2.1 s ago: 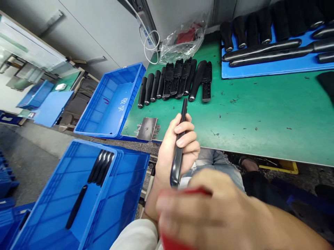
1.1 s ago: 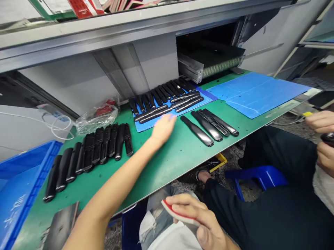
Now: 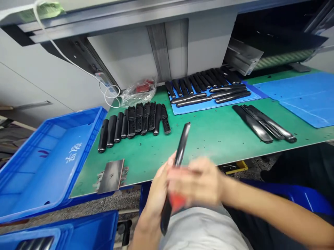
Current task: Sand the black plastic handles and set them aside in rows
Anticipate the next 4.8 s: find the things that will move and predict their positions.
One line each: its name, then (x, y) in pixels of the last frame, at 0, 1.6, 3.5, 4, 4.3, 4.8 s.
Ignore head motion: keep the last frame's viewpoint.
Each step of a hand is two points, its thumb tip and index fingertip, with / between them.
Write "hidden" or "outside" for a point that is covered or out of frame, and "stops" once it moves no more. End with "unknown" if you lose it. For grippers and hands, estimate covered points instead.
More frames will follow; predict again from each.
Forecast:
red and gray sanding pad: (178, 194) outside (171, 196) (155, 209) (156, 223) (157, 242)
black plastic handle: (174, 177) (158, 175) (140, 177) (144, 177) (139, 178) (141, 178)
left hand: (174, 161)/(183, 156) (161, 152)/(163, 143) (139, 155)/(139, 149) (141, 154)/(139, 149) (138, 154)/(136, 151) (141, 154)/(142, 149)
right hand: (187, 170)/(175, 162) outside (186, 218)/(161, 178) (167, 226)/(149, 188) unknown

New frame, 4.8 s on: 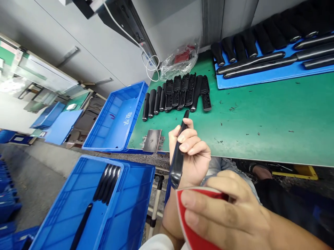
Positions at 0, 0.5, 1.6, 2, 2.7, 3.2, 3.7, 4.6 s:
red and gray sanding pad: (201, 219) (226, 210) (263, 159) outside outside (333, 181) (258, 110) (202, 187)
black plastic handle: (180, 149) (182, 150) (186, 138) (178, 91) hidden hidden hidden hidden
black plastic handle: outside outside outside outside outside (237, 137) (216, 160) (205, 150)
left hand: (181, 126)/(184, 120) (182, 126)/(186, 122) (178, 117)/(182, 120) (192, 83)/(182, 83) outside (240, 112)/(254, 110) (229, 148)/(235, 141) (213, 139)/(211, 129)
right hand: (213, 246)/(182, 219) (223, 208)/(219, 193) (254, 161)/(273, 134) outside outside (324, 214)/outside (253, 119)/(247, 102) (208, 187)/(194, 171)

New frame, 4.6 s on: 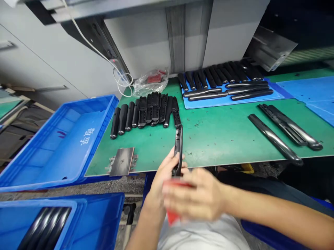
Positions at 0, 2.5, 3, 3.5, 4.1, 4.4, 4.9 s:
red and gray sanding pad: (176, 200) hidden (199, 147) (200, 122) (200, 180) (199, 180) (176, 240)
black plastic handle: (177, 163) (164, 154) (164, 152) (158, 174) (158, 160) (160, 161) (153, 163)
left hand: (183, 152)/(181, 143) (153, 147)/(151, 151) (152, 147)/(148, 152) (160, 140)/(154, 142) (156, 142)/(155, 130) (161, 140)/(157, 128) (154, 141)/(155, 130)

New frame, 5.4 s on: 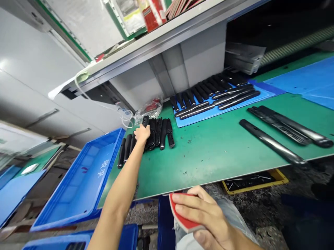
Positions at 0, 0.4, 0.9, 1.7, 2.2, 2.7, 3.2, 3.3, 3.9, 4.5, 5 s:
red and gray sanding pad: (185, 214) (251, 212) (285, 227) (200, 186) (154, 206) (184, 167) (179, 182) (178, 171) (173, 164) (160, 203) (166, 189)
black plastic handle: (272, 142) (272, 142) (232, 141) (164, 175) (156, 188) (161, 194) (177, 197) (179, 196) (160, 206) (132, 164) (152, 178)
left hand: (150, 122)/(146, 122) (212, 122)/(218, 115) (244, 141)/(237, 133) (159, 158)/(171, 154) (157, 166)/(168, 161) (161, 181)/(169, 175) (182, 202)/(190, 188) (183, 198)/(191, 190) (168, 182)/(176, 182) (124, 162)/(132, 156) (150, 170)/(152, 178)
right hand: (198, 238)/(177, 206) outside/(246, 206) outside/(273, 212) (207, 191)/(192, 171) (159, 205)/(150, 195) (189, 170)/(179, 153) (177, 182)/(178, 185) (181, 180)/(172, 175) (171, 180)/(163, 160) (161, 245)/(146, 208) (176, 173)/(157, 157)

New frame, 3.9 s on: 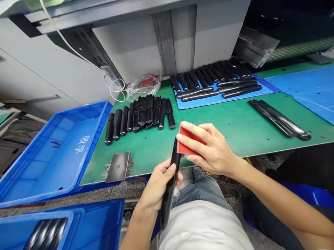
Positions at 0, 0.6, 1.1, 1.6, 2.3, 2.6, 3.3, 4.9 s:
red and gray sanding pad: (190, 140) (176, 179) (188, 165) (188, 168) (189, 162) (194, 172) (180, 136) (162, 234)
black plastic handle: (171, 182) (133, 139) (161, 154) (162, 157) (155, 155) (158, 154) hidden (157, 155)
left hand: (177, 160)/(183, 160) (123, 136)/(133, 131) (155, 147)/(162, 154) (153, 150)/(159, 156) (149, 148)/(147, 151) (150, 147)/(151, 150) unknown
right hand: (187, 156)/(178, 135) (180, 217)/(161, 184) (202, 148)/(174, 132) (201, 151)/(169, 138) (195, 148)/(180, 137) (201, 160)/(185, 133) (175, 139)/(172, 132) outside/(144, 223)

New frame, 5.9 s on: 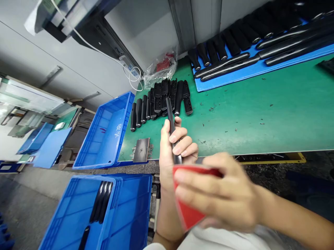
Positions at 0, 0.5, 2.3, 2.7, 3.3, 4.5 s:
red and gray sanding pad: (194, 194) (251, 208) (203, 164) (209, 112) (219, 139) (179, 199)
black plastic handle: (174, 138) (168, 90) hidden hidden hidden hidden
black plastic handle: hidden hidden (189, 156) (184, 172) (196, 163) (176, 160)
left hand: (168, 123)/(178, 119) (175, 87)/(175, 86) (191, 129)/(203, 127) (190, 148)/(205, 148) (201, 169)/(205, 154) (181, 137)/(183, 131)
right hand: (202, 249)/(177, 211) outside/(239, 201) (204, 199)/(186, 177) (208, 136)/(193, 124) (222, 161)/(206, 130) (185, 217)/(171, 198)

